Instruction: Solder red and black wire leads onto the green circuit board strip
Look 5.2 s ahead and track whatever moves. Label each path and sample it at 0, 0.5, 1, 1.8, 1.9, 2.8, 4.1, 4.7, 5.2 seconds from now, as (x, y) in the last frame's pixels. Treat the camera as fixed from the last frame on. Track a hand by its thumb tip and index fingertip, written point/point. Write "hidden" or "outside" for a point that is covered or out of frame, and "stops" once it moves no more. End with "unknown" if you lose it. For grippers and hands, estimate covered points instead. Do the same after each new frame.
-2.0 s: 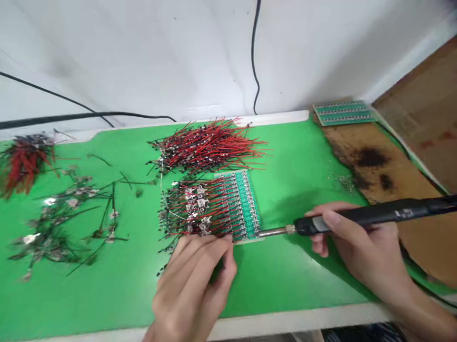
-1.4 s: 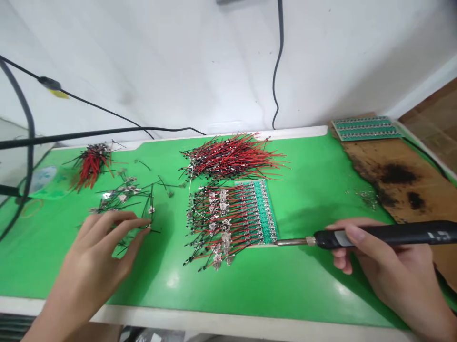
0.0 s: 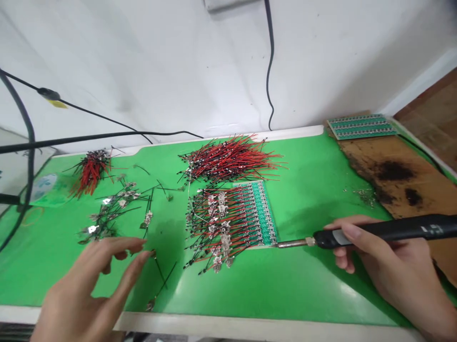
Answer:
black soldering iron: (371, 233) (375, 231) (387, 228) (383, 229) (381, 229) (377, 229) stops
black wire with metal tab: hidden (168, 273) (206, 259) (257, 243) stops

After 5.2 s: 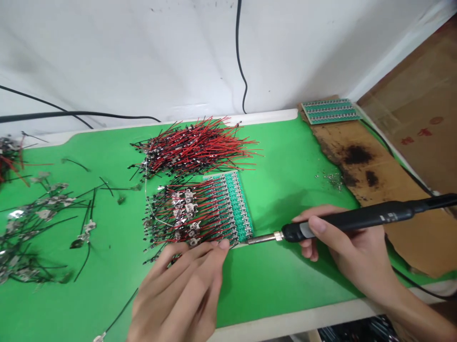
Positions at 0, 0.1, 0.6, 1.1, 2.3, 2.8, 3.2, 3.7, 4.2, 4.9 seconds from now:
black soldering iron: (348, 220) (347, 221) (348, 220) (346, 221) (347, 218) (353, 223) (352, 230) (350, 233) (348, 229) (347, 228)
right hand: (304, 214)/(295, 223) (303, 215)/(295, 223) (305, 213)/(296, 224) (305, 218)/(298, 225) (306, 214)/(295, 220) (306, 217)/(297, 222) (306, 222)/(297, 224) (306, 228)/(297, 230) (310, 219)/(298, 224) (309, 219)/(298, 224)

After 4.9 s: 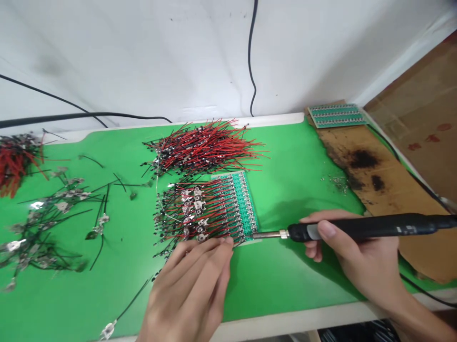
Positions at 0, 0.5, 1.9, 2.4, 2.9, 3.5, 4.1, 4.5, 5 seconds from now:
black soldering iron: (353, 228) (353, 227) (338, 168) (313, 173) (313, 169) stops
green circuit board with soldered leads: (236, 208) (236, 208) (229, 233) stops
black wire with metal tab: (237, 243) (237, 242) (221, 278) (212, 285) stops
black wire with metal tab: (128, 307) (128, 307) (128, 307) (115, 278) (106, 258) hidden hidden hidden hidden
thin silver solder wire: (157, 185) (157, 185) (157, 185) (157, 185) (157, 185) (144, 183) (90, 175) stops
red and black wire lead: hidden hidden hidden hidden hidden hidden hidden (155, 167) (122, 219)
left hand: (219, 259)/(233, 252) (219, 260)/(233, 253) (206, 280)/(213, 252) unknown
right hand: (316, 218)/(304, 223) (310, 221)/(300, 224) (313, 155)/(304, 174) (290, 167)/(282, 180) (289, 163)/(279, 177) (290, 162)/(276, 178) (293, 162)/(278, 179) (293, 162)/(278, 180) (295, 162)/(282, 180)

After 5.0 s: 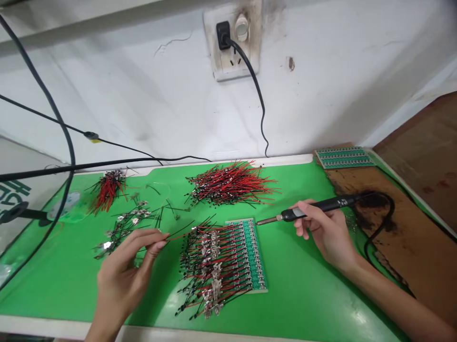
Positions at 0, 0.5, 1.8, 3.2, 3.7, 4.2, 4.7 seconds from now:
black soldering iron: (313, 208) (314, 209) (314, 208) (319, 216) (314, 217) (311, 217) (310, 219)
red and black wire lead: (177, 233) (193, 228) (201, 213) (242, 220) stops
left hand: (163, 243)/(166, 242) (176, 241)/(192, 235) (192, 218)/(195, 218) (234, 225)/(238, 223) (235, 229)/(238, 226) stops
right hand: (298, 203)/(292, 214) (299, 202)/(295, 214) (299, 201)/(295, 213) (295, 210)/(290, 214) stops

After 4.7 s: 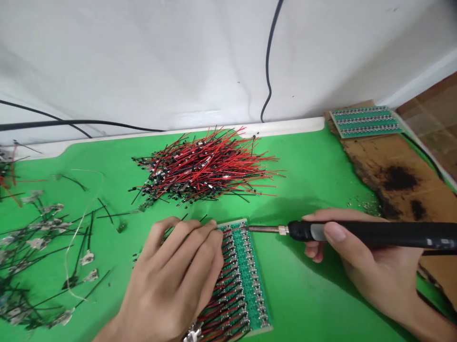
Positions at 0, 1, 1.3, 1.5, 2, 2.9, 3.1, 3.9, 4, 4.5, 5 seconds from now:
black soldering iron: (351, 233) (351, 233) (349, 234) (350, 234) (351, 234) (352, 234) (351, 233) (349, 233) (349, 233) (350, 234) (365, 236)
left hand: (216, 245)/(222, 240) (216, 243)/(223, 240) (216, 243)/(223, 240) (216, 245)/(223, 242) (215, 244)/(223, 241) (218, 245)/(224, 238) (217, 245)/(223, 240) (213, 257)/(222, 242) (211, 262)/(222, 243) (213, 267)/(224, 243) (216, 248)/(225, 240)
right hand: (323, 223)/(306, 221) (322, 223)/(304, 222) (321, 223)/(305, 222) (322, 222)/(304, 223) (324, 222)/(305, 223) (316, 225)/(304, 222) (318, 225)/(305, 223) (324, 223)/(306, 222) (322, 223)/(305, 222) (319, 225)/(305, 223) (338, 224)/(317, 222)

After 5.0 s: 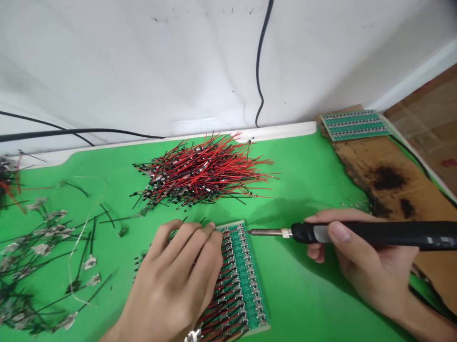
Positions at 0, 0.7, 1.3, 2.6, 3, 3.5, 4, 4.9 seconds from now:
black soldering iron: (353, 234) (386, 236) (381, 230) (373, 230) (374, 230) (358, 231) (352, 232) (352, 235)
red and black wire lead: (227, 232) (197, 243) (197, 243) (197, 243) (197, 243) hidden hidden hidden
red and black wire lead: hidden hidden (180, 191) (171, 245) (178, 249) (215, 244) stops
left hand: (215, 249)/(223, 241) (157, 187)/(163, 188) (172, 196)/(177, 188) (144, 245)/(155, 242) (123, 260)/(157, 254) (195, 254)/(206, 251) (197, 255)/(207, 250) (199, 261)/(208, 249)
right hand: (327, 223)/(310, 222) (329, 224)/(316, 229) (328, 221)/(309, 226) (329, 223)/(311, 225) (325, 221)/(306, 224) (315, 220)/(301, 225) stops

